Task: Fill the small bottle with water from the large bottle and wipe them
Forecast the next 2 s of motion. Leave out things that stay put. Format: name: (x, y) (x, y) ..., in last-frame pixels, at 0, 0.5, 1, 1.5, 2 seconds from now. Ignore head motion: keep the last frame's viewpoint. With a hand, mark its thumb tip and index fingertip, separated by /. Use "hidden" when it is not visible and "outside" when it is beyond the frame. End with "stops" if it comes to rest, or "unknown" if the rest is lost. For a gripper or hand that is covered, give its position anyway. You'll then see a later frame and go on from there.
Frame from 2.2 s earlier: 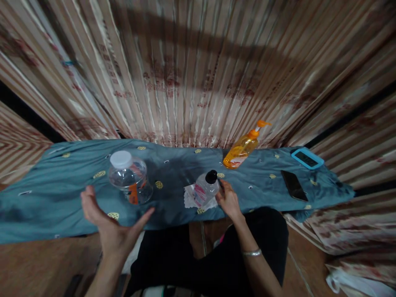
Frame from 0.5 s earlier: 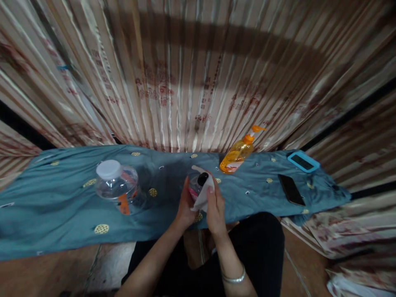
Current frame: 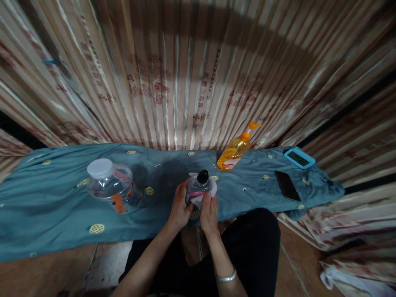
white wiping cloth: (206, 194) (208, 190) (211, 187) (205, 195) (207, 207)
left hand: (193, 200)/(191, 181) (197, 197)/(194, 185) (198, 200)/(192, 183) (204, 209)/(193, 188) (199, 209)/(191, 187)

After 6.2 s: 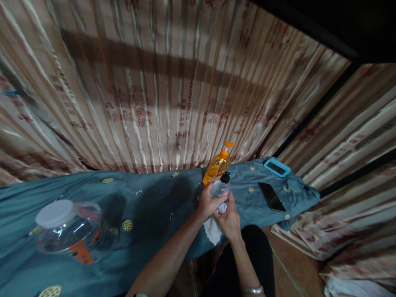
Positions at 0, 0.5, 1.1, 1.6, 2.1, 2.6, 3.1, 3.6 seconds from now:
small clear bottle with black cap: (220, 192) (221, 184) (218, 189) stops
large clear bottle with white cap and orange label: (77, 234) (77, 234) (77, 234) (85, 238) (147, 240) (174, 227) (169, 215) (188, 258)
white wiping cloth: (213, 229) (216, 219) (221, 218) (172, 240) (161, 238) (181, 226) (174, 223) (200, 212)
left hand: (226, 197)/(220, 184) (227, 196)/(217, 177) (156, 276)/(150, 246) (107, 243)/(69, 224) (173, 282)/(175, 235) (184, 253)/(179, 221) (179, 233)/(171, 210) (182, 281)/(190, 233)
right hand: (213, 208)/(230, 193) (218, 195)/(225, 187) (216, 205)/(234, 199) (186, 215)/(183, 207) (154, 221)/(152, 190) (168, 211)/(173, 189) (182, 203)/(182, 189) (198, 205)/(184, 205)

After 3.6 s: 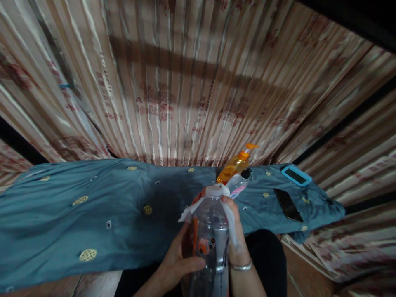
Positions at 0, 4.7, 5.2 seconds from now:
white wiping cloth: (220, 205) hidden (158, 235)

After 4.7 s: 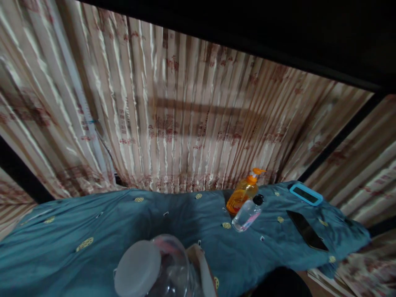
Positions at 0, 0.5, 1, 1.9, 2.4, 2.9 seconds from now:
large clear bottle with white cap and orange label: hidden hidden (138, 274) (109, 234) (108, 234) (108, 238)
white wiping cloth: hidden (174, 284) (169, 259) (207, 247) (198, 239) (207, 238)

